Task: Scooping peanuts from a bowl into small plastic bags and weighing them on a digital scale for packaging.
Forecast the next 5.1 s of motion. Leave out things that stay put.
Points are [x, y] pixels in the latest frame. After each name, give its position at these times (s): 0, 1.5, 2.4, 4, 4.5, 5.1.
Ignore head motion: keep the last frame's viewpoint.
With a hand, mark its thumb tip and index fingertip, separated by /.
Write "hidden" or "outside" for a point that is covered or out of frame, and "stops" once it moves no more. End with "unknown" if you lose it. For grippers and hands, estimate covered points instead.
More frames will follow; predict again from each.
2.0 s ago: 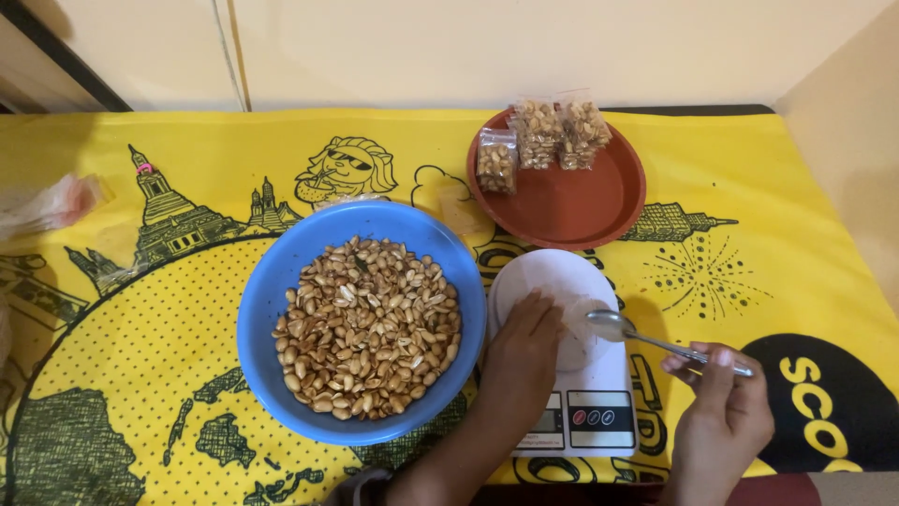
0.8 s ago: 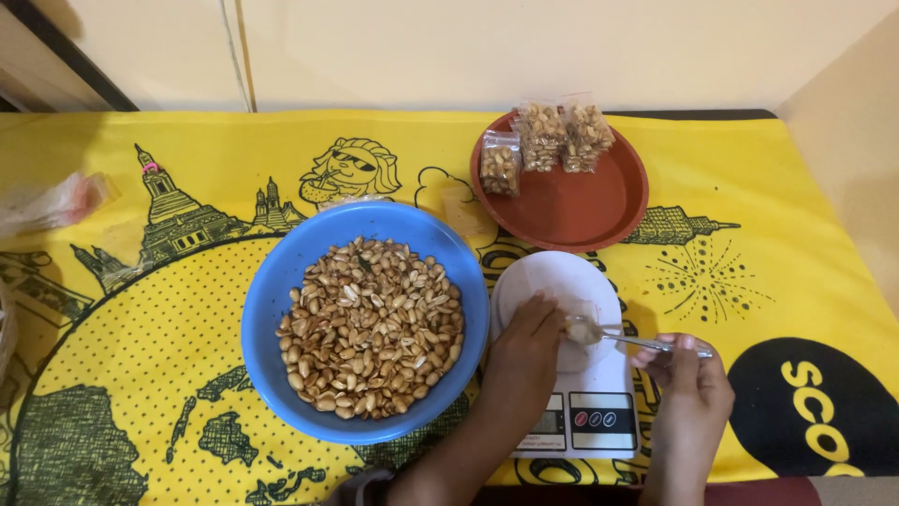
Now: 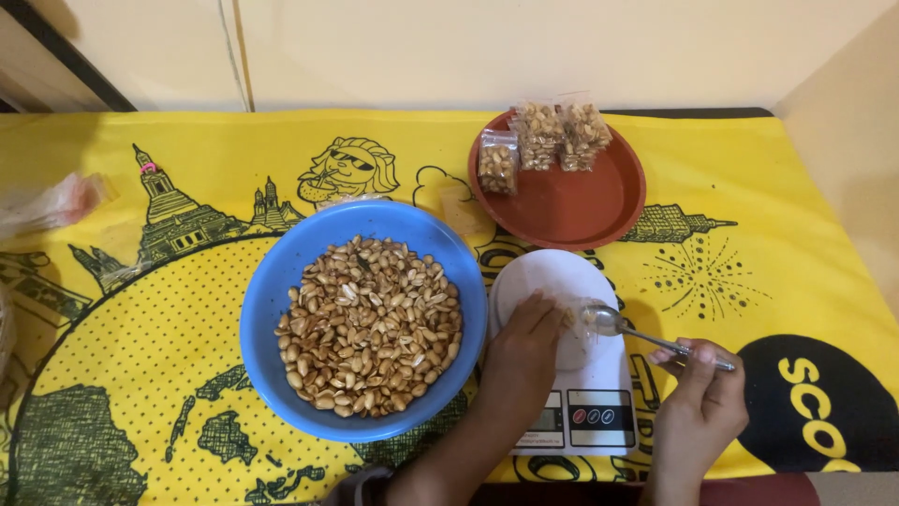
metal spoon: [649, 339] [688, 349] [426, 391] [379, 378] stops
small zip bag of peanuts: [575, 323] [577, 323] [575, 323] [588, 338] [583, 347] [577, 328]
left hand: [555, 329]/[562, 308] [564, 323]/[562, 308] [564, 327]/[560, 299] [592, 328]/[590, 314] [594, 336]/[590, 330] [544, 338]/[547, 358]
right hand: [706, 346]/[687, 343] [760, 364]/[733, 361] [444, 461]/[434, 418] unknown

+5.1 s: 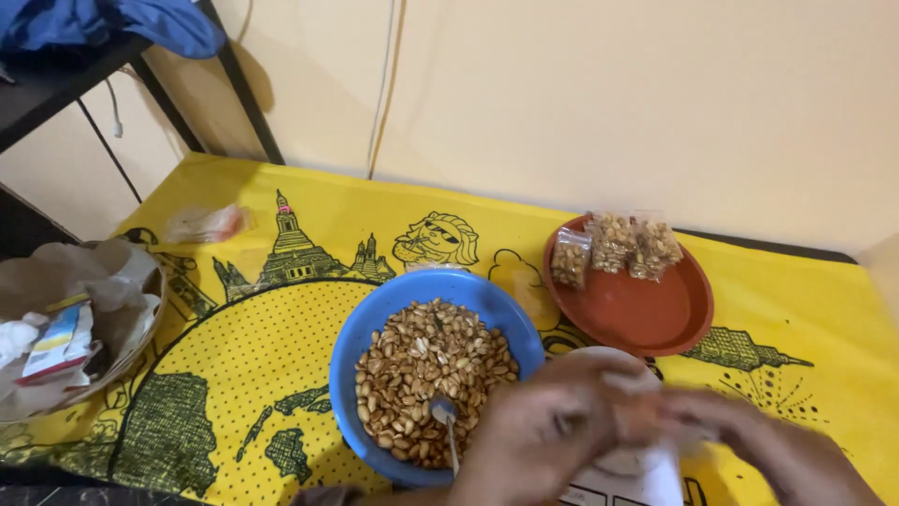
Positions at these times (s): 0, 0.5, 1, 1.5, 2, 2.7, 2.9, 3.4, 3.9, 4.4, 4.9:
small zip bag of peanuts: [646, 419] [632, 333] [606, 331] [602, 323] [593, 321] [589, 327] [588, 327] [585, 328] [585, 330] [589, 329] [604, 317]
left hand: [622, 417]/[625, 433] [613, 354]/[603, 322] [596, 340]/[592, 317] [583, 328]/[588, 317] [577, 319]/[570, 278] [577, 318]/[559, 280] [578, 320]/[562, 284] [578, 318]/[548, 296] [574, 319]/[542, 298] [569, 316]/[533, 293] [600, 339]/[581, 298]
right hand: [672, 503]/[655, 408] [625, 369]/[632, 300] [605, 349]/[595, 321] [605, 334]/[587, 307] [608, 323]/[591, 305] [601, 331]/[593, 319] [594, 334]/[590, 324] [585, 331]/[587, 333] [592, 334]/[590, 331] [606, 349]/[604, 326] [601, 341]/[600, 325]

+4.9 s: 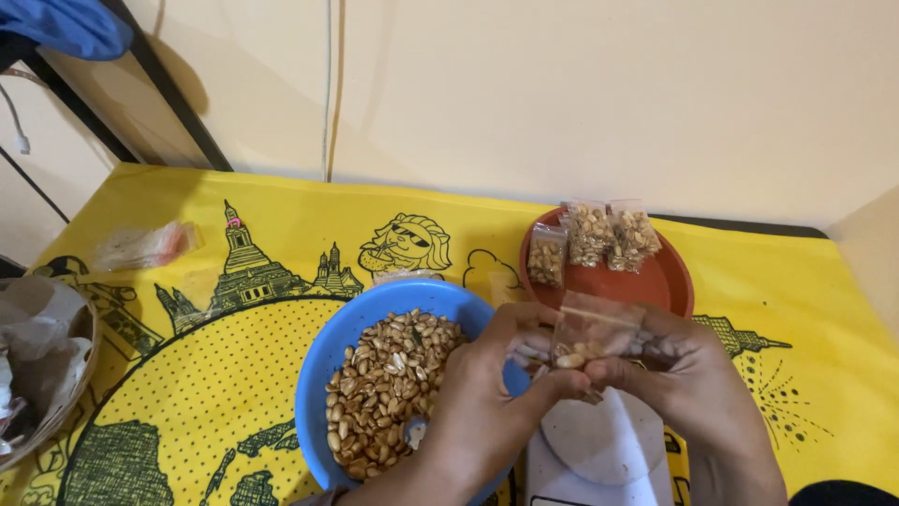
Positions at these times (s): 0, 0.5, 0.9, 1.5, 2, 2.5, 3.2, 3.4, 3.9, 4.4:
small zip bag of peanuts: [587, 344] [583, 356] [585, 356] [582, 368] [588, 345] [584, 320] [580, 325] [582, 326] [570, 317] [564, 317]
left hand: [584, 376]/[561, 325] [588, 374]/[555, 334] [574, 356]/[568, 344] [568, 357]/[560, 343] [585, 374]/[569, 331] [580, 370]/[567, 325] [574, 367]/[565, 321] [574, 369]/[562, 322] [573, 371]/[559, 324] [570, 368]/[553, 320]
right hand: [585, 370]/[583, 349] [581, 360]/[566, 328] [584, 350]/[571, 317] [587, 351]/[584, 335] [598, 364]/[611, 316] [592, 363]/[599, 313] [585, 373]/[591, 316] [586, 373]/[589, 320] [589, 366]/[594, 328] [592, 360]/[592, 322]

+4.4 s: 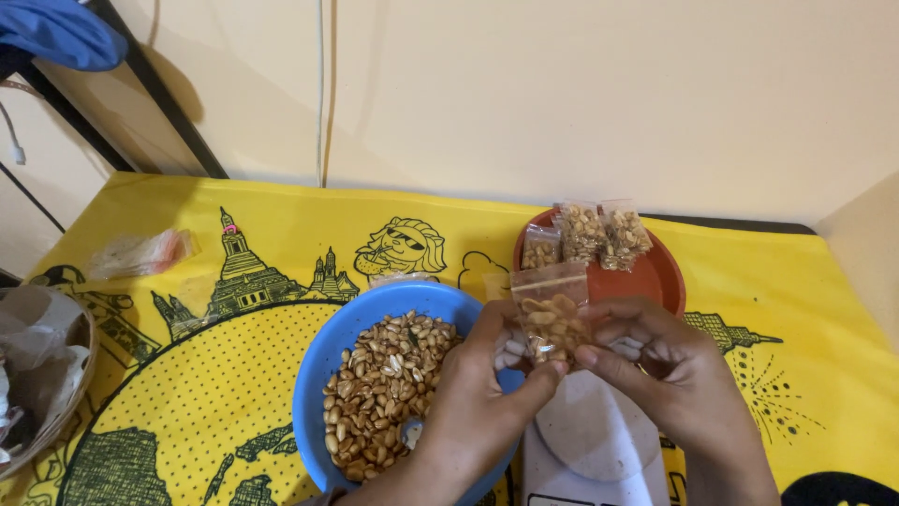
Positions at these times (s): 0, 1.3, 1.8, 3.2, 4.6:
small zip bag of peanuts: [553, 315] [563, 330] [574, 346] [582, 365] [563, 220]
left hand: [560, 365]/[543, 318] [570, 370]/[551, 323] [566, 362]/[571, 340] [569, 366]/[569, 347] unknown
right hand: [582, 357]/[581, 319] [588, 379]/[593, 317] [589, 366]/[577, 319] [598, 348]/[597, 290] [542, 251]/[534, 224]

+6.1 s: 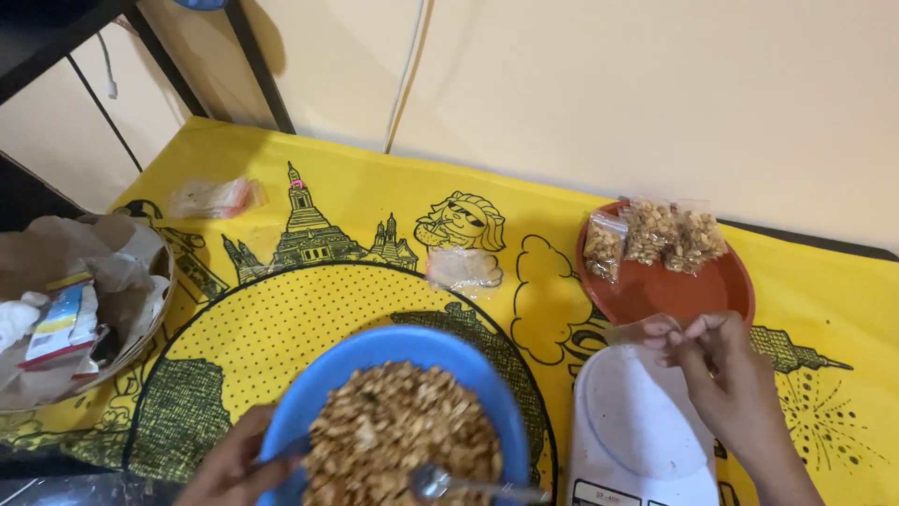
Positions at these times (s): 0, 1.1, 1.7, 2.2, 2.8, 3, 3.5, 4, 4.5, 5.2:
metal spoon: [475, 486] [475, 486] [475, 486] [475, 486] [475, 486] [475, 486] [475, 486] [564, 358] [554, 347] [577, 371]
small clear zip bag: [643, 335] [562, 430] [600, 480] [581, 464] [584, 497] [567, 505] [560, 491] [495, 442] [492, 378] [489, 379]
blue bowl of peanuts: [396, 443] [501, 363] stops
left hand: [300, 459]/[304, 426] [601, 495]/[595, 455] [596, 491]/[598, 481] [574, 482]/[570, 479] outside/[588, 473] [550, 494]/[557, 452] outside/[566, 463] [516, 466]/[507, 416] [507, 397]/[496, 350] [503, 392]/[494, 352]
right hand: [680, 342]/[690, 336] [614, 479]/[599, 441] [606, 503]/outside [600, 500]/[605, 499] [606, 499]/outside [599, 495]/outside [586, 490]/outside [589, 387]/[579, 359] [590, 375]/[565, 346] [608, 376]/[585, 367]

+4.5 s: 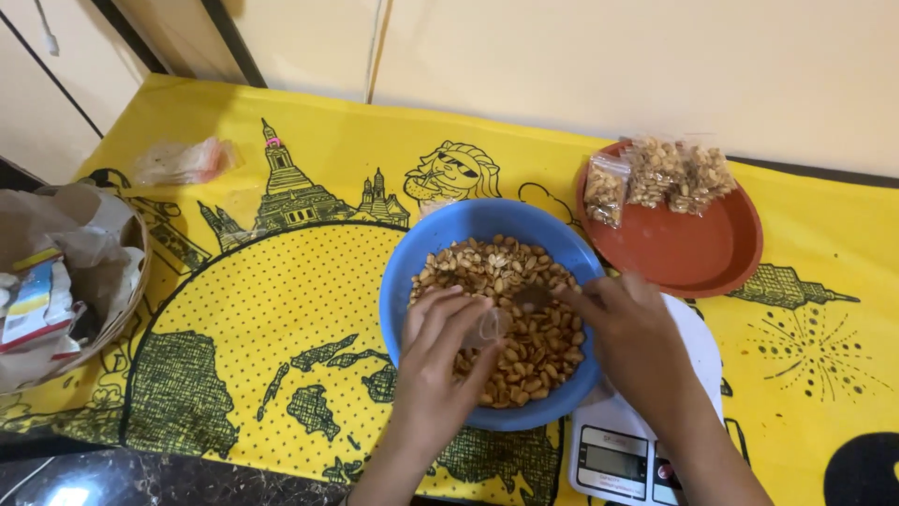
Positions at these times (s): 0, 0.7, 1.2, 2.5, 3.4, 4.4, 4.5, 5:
metal spoon: [551, 297] [575, 317] [548, 306] [514, 322] [526, 322] [503, 328] [501, 329] [528, 353]
small clear zip bag: [486, 327] [484, 329] [480, 329] [478, 331] [464, 323] [475, 344] [474, 345] [477, 361]
left hand: [503, 347]/[489, 300] [499, 342]/[488, 302] [499, 344]/[480, 302] [494, 344]/[478, 299] [484, 338]/[461, 292] [502, 352]/[484, 307] [501, 356]/[483, 307] [509, 368]/[500, 321]
right hand: [588, 321]/[562, 293] [607, 319]/[584, 311] [583, 336]/[576, 311] [544, 347]/[531, 325] [542, 339]/[531, 328] [528, 358]/[509, 325] [539, 375]/[505, 328] [536, 365]/[516, 346]

